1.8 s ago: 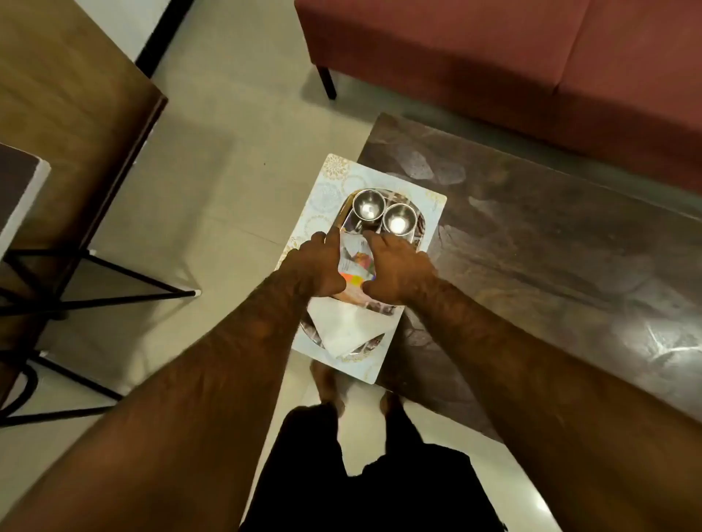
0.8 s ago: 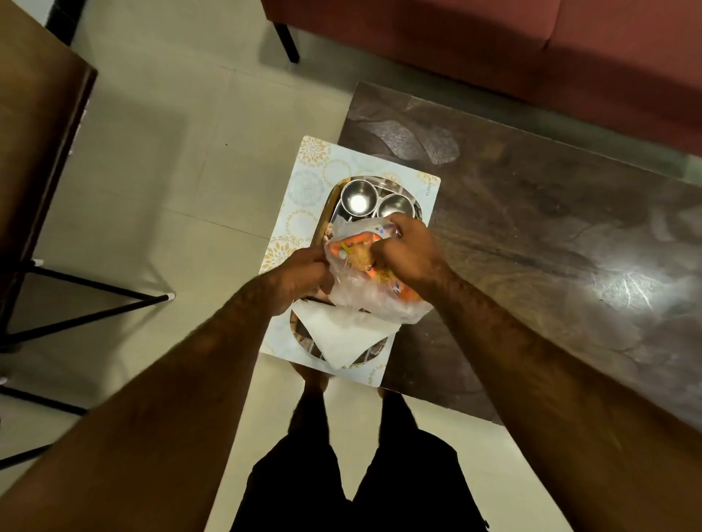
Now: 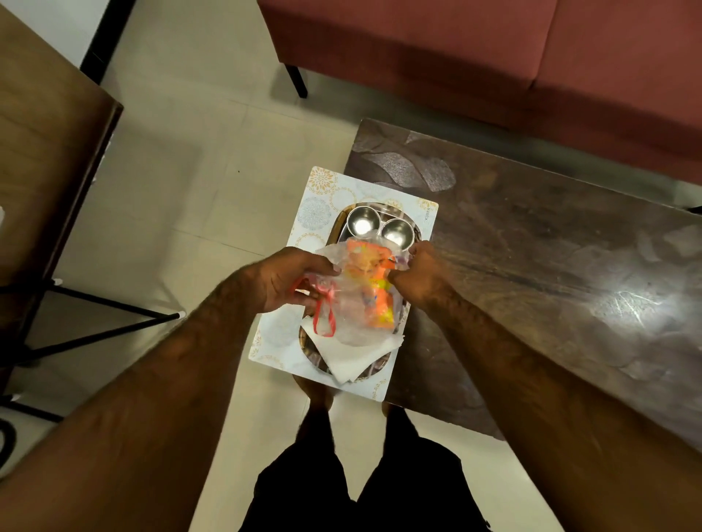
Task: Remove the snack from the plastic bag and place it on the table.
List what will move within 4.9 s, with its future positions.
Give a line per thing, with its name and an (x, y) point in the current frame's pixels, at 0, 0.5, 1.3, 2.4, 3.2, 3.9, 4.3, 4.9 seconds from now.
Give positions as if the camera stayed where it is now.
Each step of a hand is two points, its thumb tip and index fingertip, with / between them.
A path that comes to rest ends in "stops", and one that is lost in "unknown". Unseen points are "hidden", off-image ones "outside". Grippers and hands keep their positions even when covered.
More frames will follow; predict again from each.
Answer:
clear plastic zip bag: (351, 291) (355, 299) (366, 292) (376, 280) (375, 283) (367, 303) (378, 293) (387, 289)
orange Kurkure snack packet: (371, 281) (370, 288) (362, 290) (352, 300) (363, 302) (396, 243) (473, 244) (435, 295)
pink Tedhe Medhe snack packet: hidden hidden hidden hidden hidden (348, 295) (359, 296) (368, 296)
left hand: (339, 275)/(336, 276) (354, 249)/(351, 260) (330, 285)/(343, 281) (333, 302)/(355, 235) (340, 297)/(355, 227) (327, 297)/(344, 258) (337, 287)/(347, 249) (343, 271)/(353, 243)
right hand: (384, 269)/(405, 251) (345, 279)/(356, 251) (402, 269)/(393, 238) (356, 300)/(345, 266) (351, 293)/(336, 273) (383, 244)/(383, 225) (470, 233)/(474, 229) (437, 291)/(437, 285)

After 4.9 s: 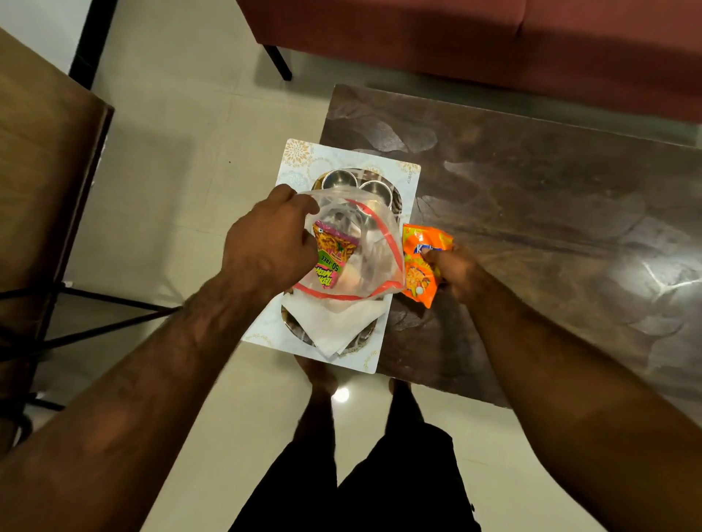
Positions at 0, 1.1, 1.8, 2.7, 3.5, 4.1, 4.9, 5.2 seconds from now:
clear plastic zip bag: (351, 246) (347, 266) (344, 240) (353, 259) (339, 277) (322, 282) (336, 264) (331, 260)
pink Tedhe Medhe snack packet: (332, 255) (319, 260) hidden (351, 256) (331, 228) (485, 265) (411, 317) (411, 317)
left hand: (301, 229)/(311, 201) (301, 269)/(321, 185) (295, 275)/(300, 192) (298, 215)/(322, 198) (259, 268)/(265, 265) (238, 278)/(241, 275) (299, 252)/(276, 268) (303, 245)/(300, 235)
right hand: (422, 255)/(422, 250) (334, 241)/(314, 236) (280, 253)/(302, 250) (319, 244)/(324, 239) (339, 240)/(319, 231) (465, 269)/(461, 259) (408, 267)/(433, 249) (347, 223)/(349, 218)

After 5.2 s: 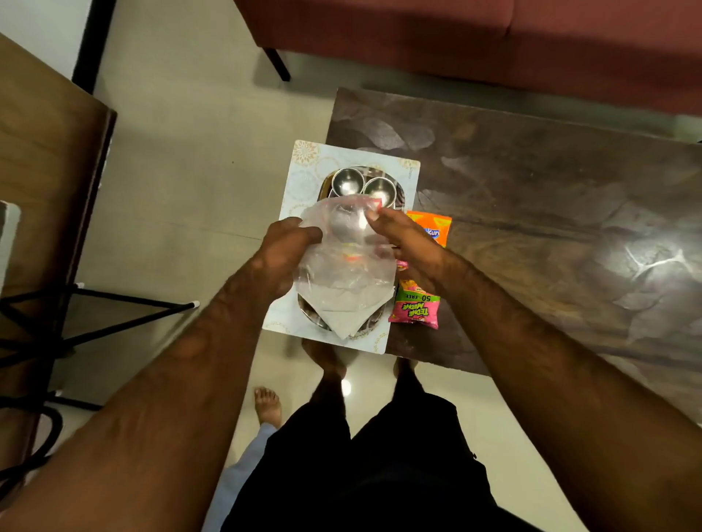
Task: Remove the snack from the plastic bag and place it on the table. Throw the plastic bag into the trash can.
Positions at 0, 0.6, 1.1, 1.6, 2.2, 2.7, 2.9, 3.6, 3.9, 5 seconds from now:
clear plastic zip bag: (346, 250) (360, 274) (381, 316) (503, 421) outside outside outside outside outside hidden
left hand: (323, 236)/(319, 228) (370, 208)/(363, 220) (394, 329)/(378, 291) (529, 480)/(547, 446) outside outside outside outside outside outside
right hand: (362, 216)/(361, 212) (357, 233)/(342, 230) (365, 308)/(353, 275) (527, 488)/(547, 472) outside outside outside outside outside outside

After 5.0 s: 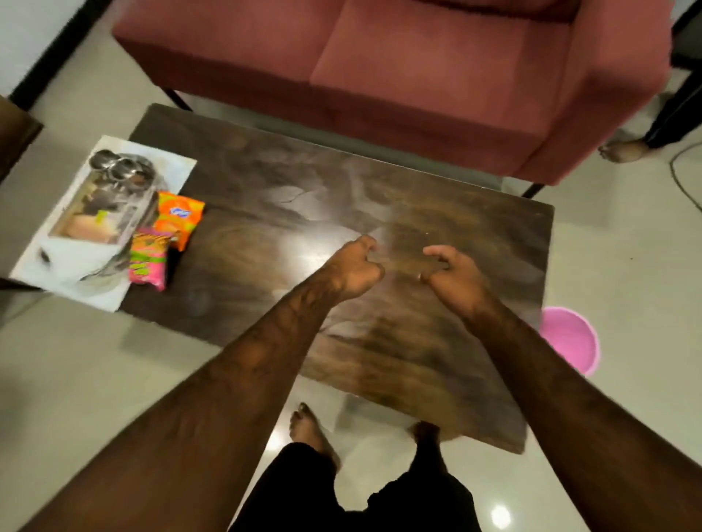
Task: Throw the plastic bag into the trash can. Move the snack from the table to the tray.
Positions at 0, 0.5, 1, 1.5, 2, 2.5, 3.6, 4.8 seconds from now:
orange Kurkure snack packet: (179, 218) (179, 218) (179, 218) (179, 218) (179, 218) (178, 213) (111, 211) (106, 215)
pink Tedhe Medhe snack packet: (150, 258) (150, 258) (154, 249) (175, 263) (120, 226) (103, 218) (87, 213) (67, 213)
white floral liner paper: (104, 219) (104, 219) (104, 219) (104, 219) (104, 219) (104, 219) (104, 219) (129, 215)
printed serving tray with cups and napkin: (101, 216) (101, 216) (101, 216) (101, 216) (101, 216) (101, 216) (101, 216) (127, 217)
left hand: (368, 270)/(369, 247) (153, 281)/(159, 262) (114, 252)/(120, 243) (125, 251)/(129, 243) (73, 203)/(79, 201) (74, 204)/(76, 203) (66, 193)/(73, 200) (65, 206)/(78, 212)
right hand: (412, 272)/(411, 249) (199, 269)/(200, 247) (156, 258)/(169, 245) (147, 261)/(159, 256) (98, 214)/(108, 206) (162, 213)/(187, 220) (115, 214)/(149, 215) (156, 227)/(159, 225)

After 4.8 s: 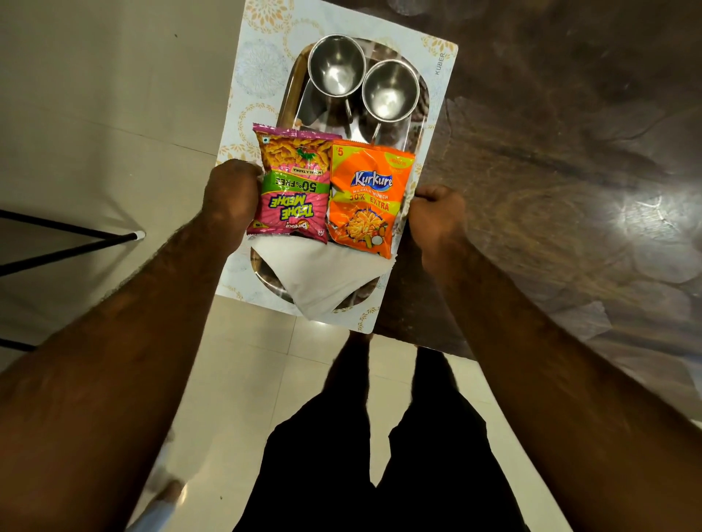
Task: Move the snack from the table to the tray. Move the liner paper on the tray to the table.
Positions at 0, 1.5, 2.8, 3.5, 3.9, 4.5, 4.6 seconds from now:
white floral liner paper: (335, 170) (347, 174) (560, 154) (669, 176) (616, 209) (641, 215) (636, 215)
printed serving tray with cups and napkin: (340, 178) (334, 179) (314, 188) stops
left hand: (249, 171)/(258, 173) (282, 164)/(300, 172) (222, 189)/(218, 171) (557, 321)/(532, 292) (598, 284)/(650, 243) outside outside/(697, 183)
right hand: (412, 201)/(403, 192) (417, 194)/(413, 188) outside outside outside outside outside

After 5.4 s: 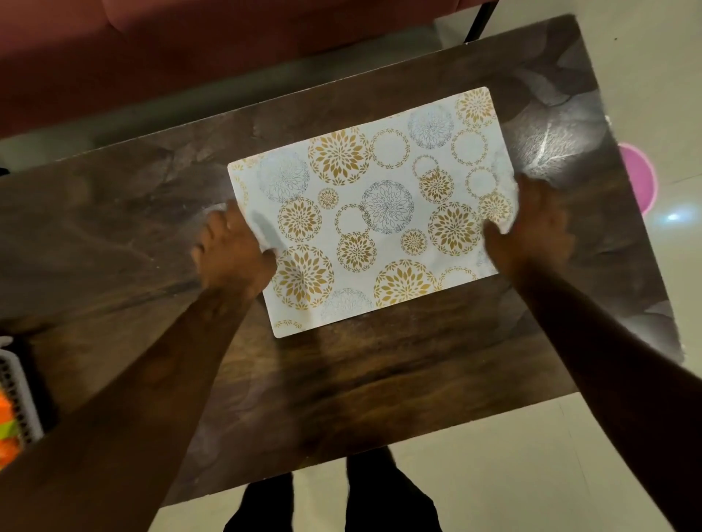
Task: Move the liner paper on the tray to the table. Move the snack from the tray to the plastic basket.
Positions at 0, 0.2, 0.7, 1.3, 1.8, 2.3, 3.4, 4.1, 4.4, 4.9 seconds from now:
orange Kurkure snack packet: (7, 428) (7, 428) (7, 428) (7, 428) (7, 428) (7, 428) (7, 428) (105, 403) (33, 430) outside
pink Tedhe Medhe snack packet: outside outside outside outside outside outside outside (0, 429) outside outside
white floral liner paper: (378, 212) (381, 213) (394, 212) (406, 209) stops
printed serving tray with cups and napkin: outside outside outside outside outside outside (109, 390) (89, 393) stops
left hand: (287, 255)/(245, 206) (319, 282)/(290, 211) (326, 284)/(297, 215) (71, 353)/(51, 316) outside outside (42, 417)/(53, 409) (31, 430)/(27, 398) outside outside
right hand: (476, 226)/(511, 179) (427, 236)/(464, 180) (426, 248)/(462, 185) (243, 318)/(241, 265) (32, 420)/(38, 386) (20, 424)/(8, 407) (166, 383)/(159, 361) (97, 409)/(101, 390) outside (104, 459)/(118, 389)

